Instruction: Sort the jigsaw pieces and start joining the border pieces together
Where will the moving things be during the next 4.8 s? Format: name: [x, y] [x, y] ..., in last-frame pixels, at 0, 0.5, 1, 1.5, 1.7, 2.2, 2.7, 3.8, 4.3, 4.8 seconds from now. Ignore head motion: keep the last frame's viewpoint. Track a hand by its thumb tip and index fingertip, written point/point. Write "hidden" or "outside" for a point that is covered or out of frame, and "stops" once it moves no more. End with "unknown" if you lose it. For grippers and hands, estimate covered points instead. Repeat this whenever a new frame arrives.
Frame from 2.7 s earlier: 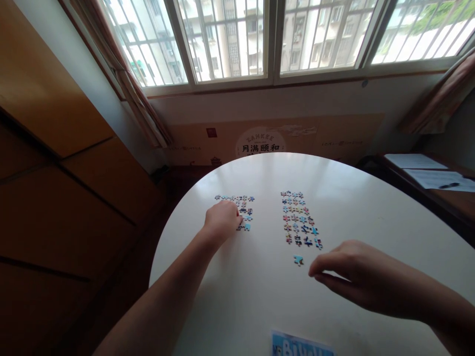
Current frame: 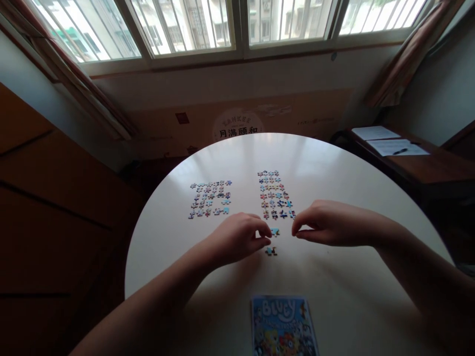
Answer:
turquoise and orange edge jigsaw piece: [271, 251] [272, 250] [274, 249] [275, 247] [274, 239] [275, 238] [274, 238] stops
left hand: [266, 244]/[272, 243] [265, 253]/[263, 254] [265, 250]/[269, 249] [266, 248]/[272, 248] [266, 241]/[271, 240] [268, 239]/[273, 239] [267, 239]/[272, 242] [264, 246]/[275, 245] [184, 184]/[192, 181] [187, 189]/[191, 186]
right hand: [301, 236]/[294, 242] [296, 238]/[285, 241] [290, 237]/[276, 236] [290, 237]/[277, 240] [290, 236]/[275, 241] [289, 236]/[272, 239] [281, 237]/[277, 237] [282, 241]/[275, 246] stops

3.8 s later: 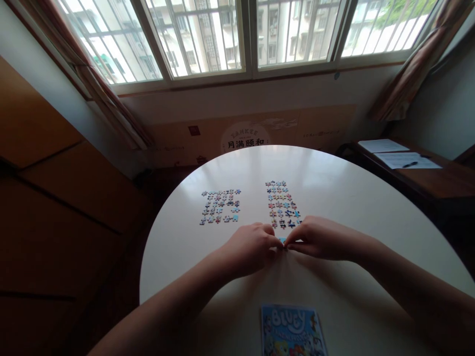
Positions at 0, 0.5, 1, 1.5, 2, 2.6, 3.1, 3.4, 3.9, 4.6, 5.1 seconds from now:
dark blue patterned jigsaw piece: [204, 194] [204, 194] [204, 194] [196, 200] [195, 202] [219, 204] [227, 209] stops
left hand: [274, 254]/[285, 254] [199, 191]/[206, 188] [200, 196]/[203, 194] [194, 201]/[194, 200] [194, 207]/[193, 204] [218, 204]/[217, 203] [224, 210]/[226, 209] [224, 208]/[226, 208] [226, 212]/[229, 209] [224, 196]/[225, 199] [234, 200]/[228, 210]
right hand: [291, 249]/[285, 254] [290, 249]/[287, 255] [290, 248]/[288, 254] [290, 249]/[287, 254] [291, 249]/[288, 254] [290, 249]/[289, 254] [290, 249]/[289, 254] [290, 249]/[288, 254] [290, 249]/[288, 254] [292, 249]/[289, 252] [295, 234]/[294, 235]

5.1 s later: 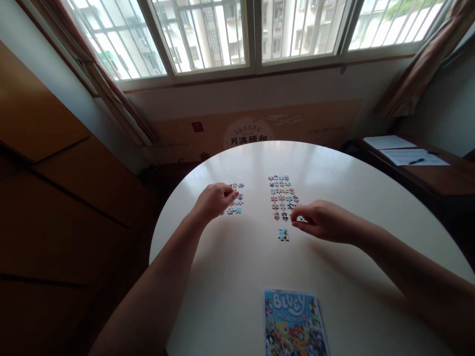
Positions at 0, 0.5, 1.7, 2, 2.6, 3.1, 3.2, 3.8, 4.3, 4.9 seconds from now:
left hand: [237, 192]/[230, 203] [241, 196]/[236, 205] [238, 189]/[234, 198] [212, 174]/[212, 181] [213, 187]/[213, 190] [217, 201]/[222, 200] [219, 202]/[223, 200] [219, 202]/[224, 201] [220, 203]/[225, 202] [198, 182]/[200, 177]
right hand: [296, 225]/[295, 227] [292, 241]/[284, 236] [282, 226]/[299, 231] [284, 225]/[302, 232] [295, 248]/[316, 251] [297, 230]/[321, 238] [298, 226]/[322, 234] [296, 227]/[320, 234] [295, 227]/[317, 234] [295, 229]/[316, 235]

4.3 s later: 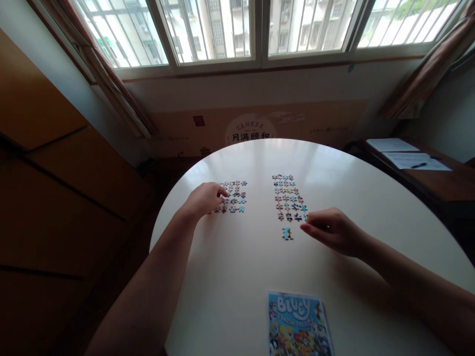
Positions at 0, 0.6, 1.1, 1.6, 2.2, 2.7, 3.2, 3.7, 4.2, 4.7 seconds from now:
light blue edge jigsaw piece: [219, 184] [219, 184] [219, 184] [219, 184] [213, 184] [204, 185] [206, 187] [206, 186] [276, 224] [281, 228]
left hand: [222, 200]/[227, 199] [200, 178]/[202, 173] [205, 185]/[209, 182] [207, 185]/[215, 182] [206, 187]/[217, 182] [198, 188]/[198, 183] [204, 188]/[204, 188] [203, 188]/[202, 188] [272, 222]/[276, 222] [275, 227]/[281, 228]
right hand: [302, 228]/[324, 236] [302, 230]/[323, 237] [301, 231]/[321, 238] [301, 230]/[323, 238] [300, 231]/[322, 238] [300, 231]/[323, 238] [299, 233]/[319, 240] [298, 230]/[317, 238] [299, 240]/[289, 242] [300, 242]/[287, 244]

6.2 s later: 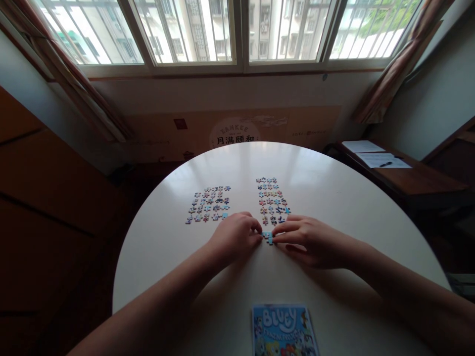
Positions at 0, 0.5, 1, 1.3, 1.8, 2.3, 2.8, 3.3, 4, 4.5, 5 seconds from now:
left hand: [258, 237]/[263, 237] [259, 237]/[270, 242] [255, 234]/[270, 242] [258, 231]/[272, 236] [259, 223]/[270, 227] [255, 229]/[262, 230] [256, 232]/[260, 236] [256, 233]/[260, 240] [215, 205]/[222, 207] [194, 203]/[200, 202] [201, 210]/[209, 208]
right hand: [287, 248]/[273, 250] [285, 249]/[274, 253] [301, 212]/[296, 213] [296, 222]/[291, 224] [294, 222]/[289, 226] [296, 222]/[291, 224] [289, 232]/[285, 236] [286, 237]/[281, 242] stops

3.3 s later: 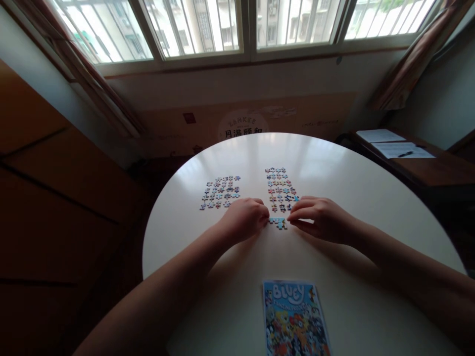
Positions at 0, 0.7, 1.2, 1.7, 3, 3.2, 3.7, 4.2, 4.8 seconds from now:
blue edge jigsaw piece: hidden hidden hidden hidden [208, 195] [208, 187] [264, 218] [268, 220] [268, 219]
left hand: [264, 217]/[267, 224] [225, 191]/[230, 194] [205, 190]/[210, 190] [212, 196]/[219, 195] [209, 195]/[210, 196] [210, 187]/[210, 188] [263, 221]/[263, 218] stops
right hand: [292, 221]/[287, 225] [293, 220]/[286, 223] [293, 221]/[285, 224] [292, 221]/[285, 225] [294, 221]/[286, 225] [294, 220]/[286, 223] [287, 227]/[277, 227] [285, 229]/[274, 229] [285, 230]/[274, 230]

